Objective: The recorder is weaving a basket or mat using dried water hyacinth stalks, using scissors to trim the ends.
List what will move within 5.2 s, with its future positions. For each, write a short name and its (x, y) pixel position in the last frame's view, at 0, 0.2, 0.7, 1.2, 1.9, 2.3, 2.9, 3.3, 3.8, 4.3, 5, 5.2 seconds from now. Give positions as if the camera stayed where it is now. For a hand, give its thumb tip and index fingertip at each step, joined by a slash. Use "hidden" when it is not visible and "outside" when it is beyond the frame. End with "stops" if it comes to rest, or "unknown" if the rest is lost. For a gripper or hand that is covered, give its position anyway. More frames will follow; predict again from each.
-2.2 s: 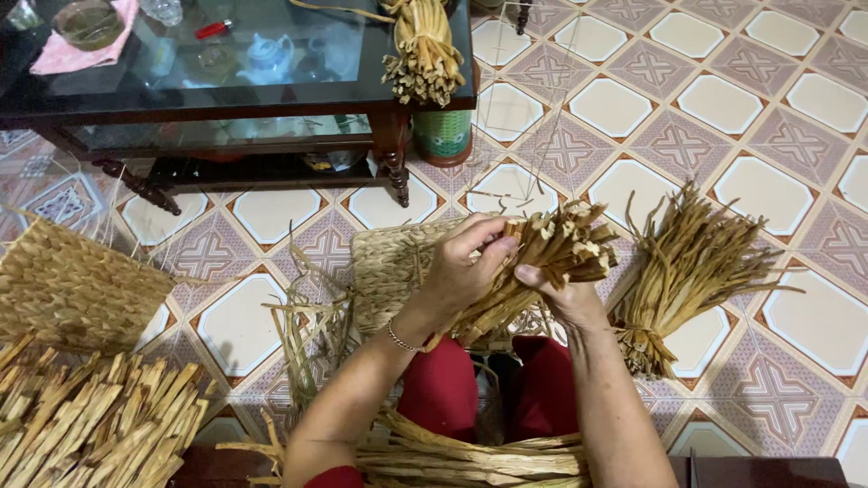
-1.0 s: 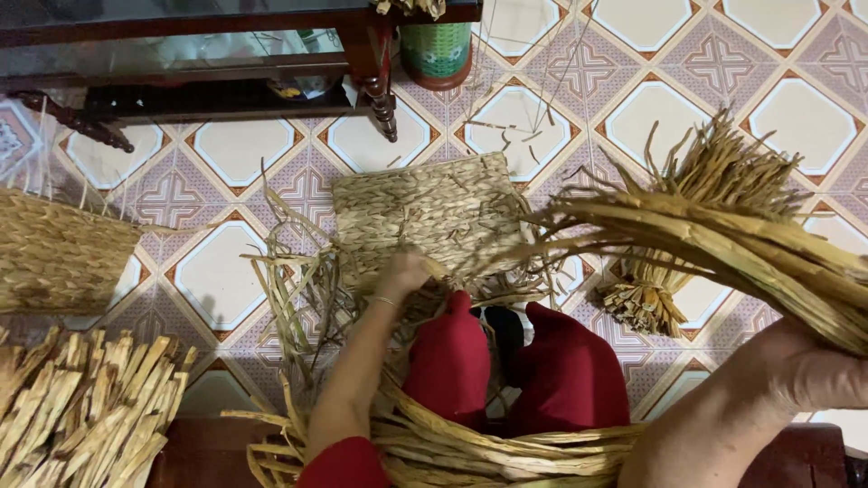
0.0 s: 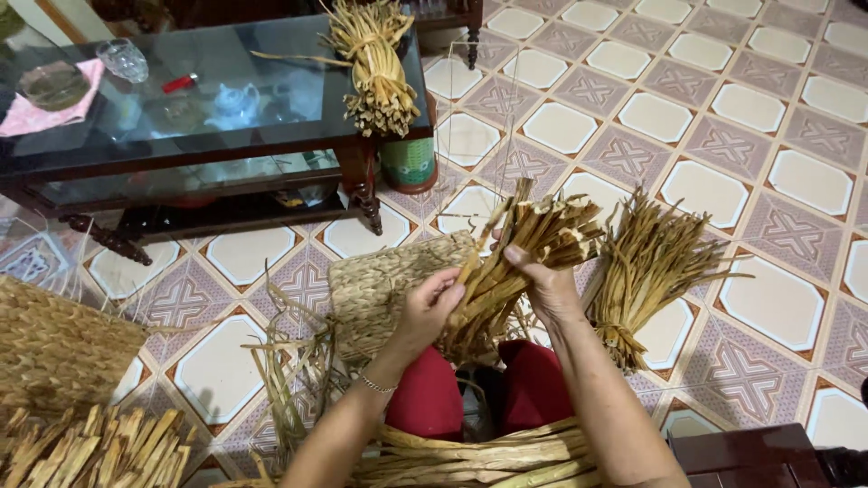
small bundle of dried hyacinth stalks: (515, 271) (520, 275) (538, 317) (536, 326) (534, 341) (530, 336) (538, 336) (519, 310) (498, 277) (496, 224) (427, 215) (419, 201)
single dried stalk with brown tip: (479, 249) (484, 234) (516, 259) hidden hidden hidden hidden hidden hidden hidden hidden hidden
left hand: (456, 291)/(463, 271) (465, 273)/(473, 270) (486, 295)/(497, 296) (521, 296)/(524, 259) (522, 284)/(519, 256) (523, 282)/(529, 269) (568, 385)/(568, 297) (558, 312)/(533, 314) (538, 261)/(532, 254) (547, 152)/(535, 149) (423, 66)/(420, 68) (361, 55)/(354, 58)
right hand: (512, 253)/(522, 224) (514, 263)/(523, 236) (540, 301)/(542, 263) (533, 320)/(540, 294) (529, 333)/(533, 295) (525, 326)/(529, 290) (549, 316)/(549, 264) (602, 332)/(650, 222) (629, 289)/(645, 179) (477, 306)/(474, 219) (397, 355)/(401, 286) (439, 299)/(448, 245)

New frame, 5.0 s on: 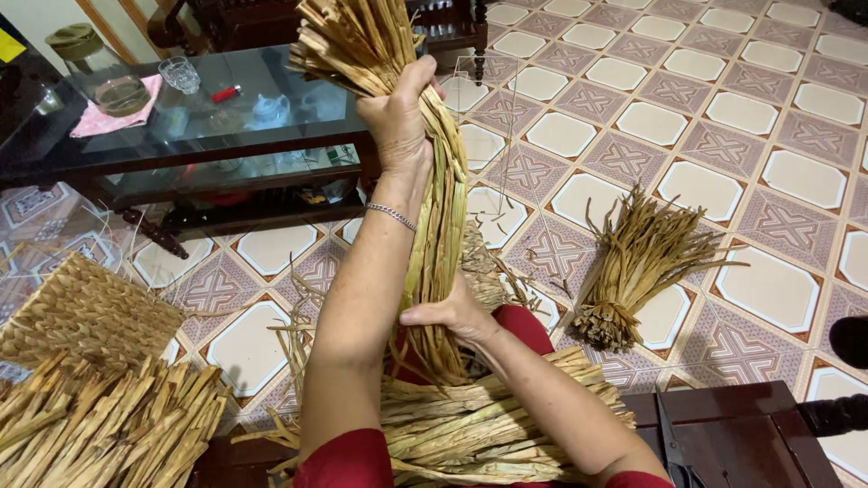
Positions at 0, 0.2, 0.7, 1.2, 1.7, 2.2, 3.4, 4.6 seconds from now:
small bundle of dried hyacinth stalks: (434, 190) (428, 181) (455, 244) (450, 306) (472, 326) (483, 315) (461, 296) (474, 301)
black scissors: (673, 450) (673, 450) (673, 450) (673, 450) (673, 450) (673, 450) (667, 470) (644, 351)
left hand: (429, 66)/(427, 68) (381, 58)/(375, 61) (307, 251)/(301, 243) (319, 331)/(328, 328) (333, 403)/(321, 409) (510, 330)/(480, 238) (480, 278)/(473, 289) (492, 296)/(485, 308)
right hand: (408, 314)/(412, 259) (446, 273)/(454, 228) (527, 210)/(530, 203) (543, 252)/(532, 255) (521, 288)/(525, 286) (489, 296)/(491, 286) outside/(675, 478) (656, 361)/(606, 367)

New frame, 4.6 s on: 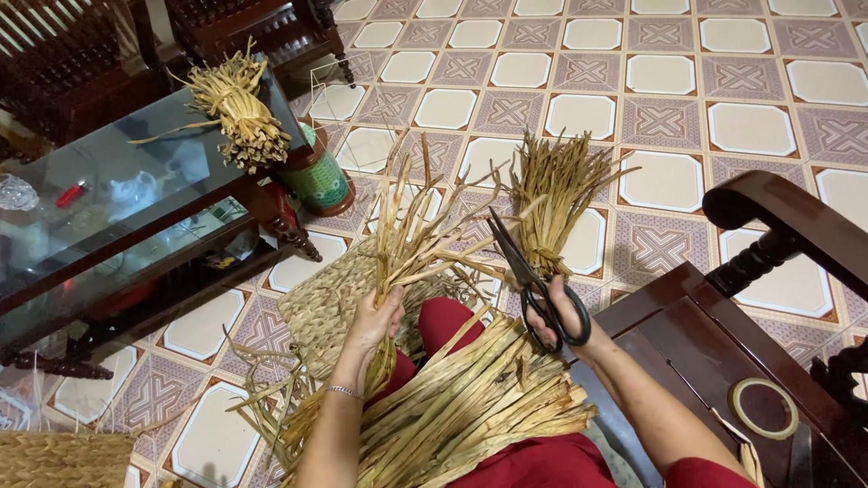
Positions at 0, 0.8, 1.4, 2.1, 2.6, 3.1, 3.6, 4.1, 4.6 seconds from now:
small bundle of dried hyacinth stalks: (387, 298) (385, 297) (388, 299) (396, 309) (395, 309) (403, 313) (412, 315) (414, 320) (381, 302)
black scissors: (532, 285) (545, 281) (550, 272) (543, 262) (540, 279) (543, 261) (534, 251) (536, 241) (538, 257)
left hand: (400, 287)/(402, 299) (397, 288)/(399, 302) (402, 293)/(402, 305) (408, 306)/(408, 319) (412, 303)/(410, 315) (421, 307)/(421, 316) (430, 316)/(425, 324) (434, 322)/(434, 319) (391, 287)/(397, 307)
right hand: (561, 284)/(528, 307) (561, 279)/(552, 312) (557, 272)/(554, 302) (554, 260)/(553, 293) (541, 300)/(536, 264) (544, 281)/(544, 255) (532, 270)/(537, 244) (539, 258)/(534, 232) (555, 273)/(543, 251)

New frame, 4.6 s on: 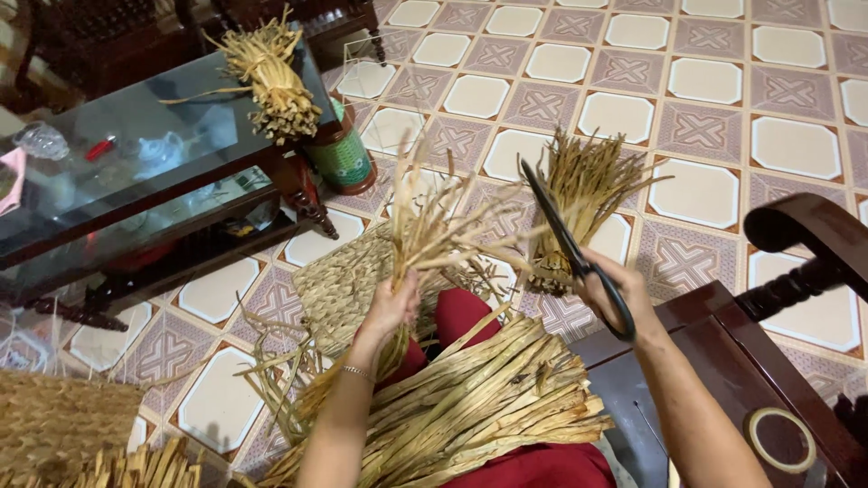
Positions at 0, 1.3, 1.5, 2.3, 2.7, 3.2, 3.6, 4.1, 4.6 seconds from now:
small bundle of dried hyacinth stalks: (403, 285) (364, 266) (352, 260) (350, 257) (355, 261) (370, 270) (370, 268) (371, 273) (352, 268)
black scissors: (576, 258) (568, 288) (537, 291) (504, 267) (592, 240) (534, 264) (544, 261) (551, 265) (620, 269)
left hand: (415, 272)/(417, 292) (363, 230)/(377, 243) (352, 215)/(369, 233) (366, 220)/(371, 240) (385, 243)/(383, 251) (403, 255)/(398, 258) (400, 253)/(396, 259) (402, 265)/(399, 266) (388, 263)/(382, 239)
right hand: (586, 276)/(574, 252) (570, 310)/(576, 272) (538, 319)/(553, 273) (511, 284)/(520, 269) (608, 258)/(583, 235) (542, 290)/(536, 259) (559, 290)/(554, 258) (571, 282)/(541, 270) (623, 285)/(629, 274)

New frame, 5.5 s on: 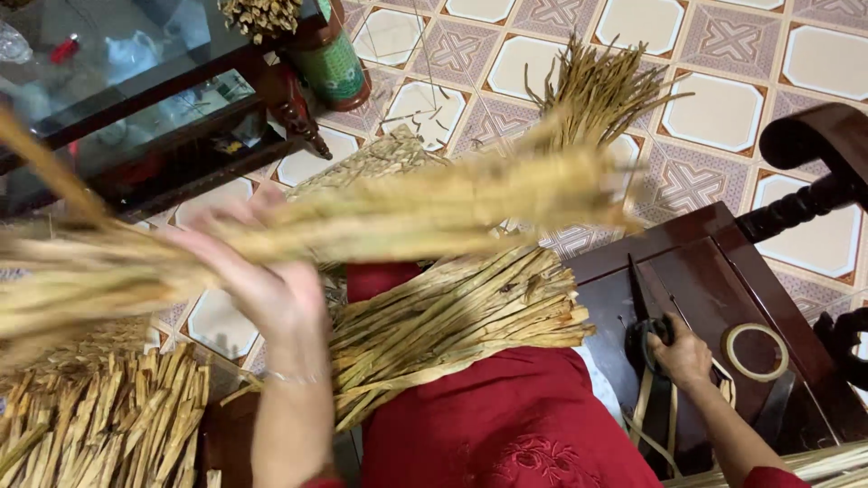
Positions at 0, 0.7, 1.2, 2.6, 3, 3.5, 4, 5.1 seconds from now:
small bundle of dried hyacinth stalks: (312, 233) (366, 354) (365, 351) hidden hidden hidden hidden hidden
large bundle of dried hyacinth stalks: (434, 325) (434, 325) (434, 325) (422, 322) (413, 324) (414, 317) (393, 304) (351, 281)
left hand: (165, 243)/(209, 225) (282, 353)/(302, 347) (275, 372)/(293, 368) (501, 354)/(485, 244) (484, 316)/(452, 235) (463, 301)/(443, 235) (429, 283)/(419, 216) (393, 313)/(389, 241)
right hand: (649, 335)/(668, 311) (654, 277)/(668, 273) (476, 348)/(425, 262) (586, 273)/(559, 246) (544, 348)/(540, 311) (492, 275)/(481, 254) (460, 231)/(463, 208) (382, 292)/(372, 271)

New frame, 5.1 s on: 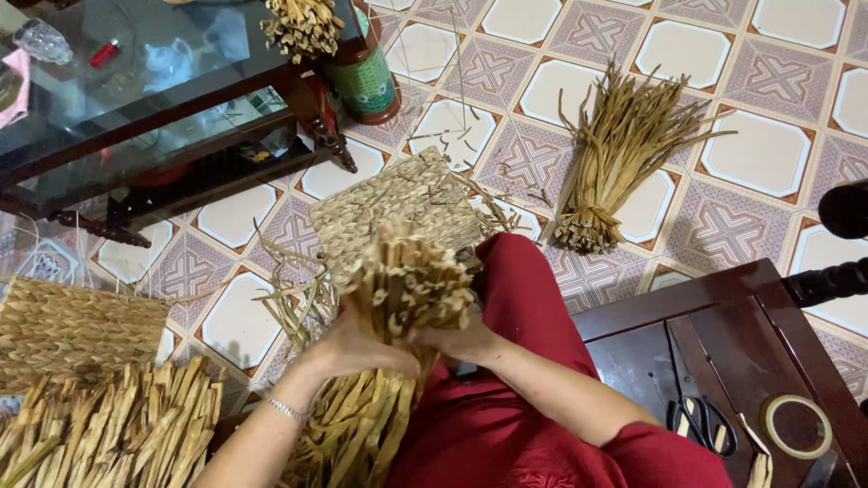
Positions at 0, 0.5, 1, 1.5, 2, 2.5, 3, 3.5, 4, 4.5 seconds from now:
large bundle of dried hyacinth stalks: (387, 346) (366, 369) (350, 357) (329, 370) (361, 351) (391, 339) (404, 341) (408, 338) (400, 337) (394, 340)
single flat dried stalk: hidden hidden hidden (456, 297) (445, 202) (446, 244) (459, 244) (500, 276) (542, 352) (507, 316)
left hand: (422, 368)/(421, 286) (405, 378)/(404, 344) (369, 325)/(367, 303) (336, 360)/(331, 337) (383, 313)/(376, 281) (403, 309)/(404, 282) (413, 306)/(422, 280) (447, 305)/(441, 256) (489, 306)/(467, 263) (510, 317)/(496, 291)
right hand: (409, 336)/(401, 313) (363, 371)/(351, 328) (389, 336)/(349, 258) (460, 305)/(471, 294) (472, 230)/(466, 226) (460, 252)/(447, 241) (477, 256)/(463, 241) (521, 286)/(504, 272) (544, 346)/(526, 322) (495, 290)/(500, 289)

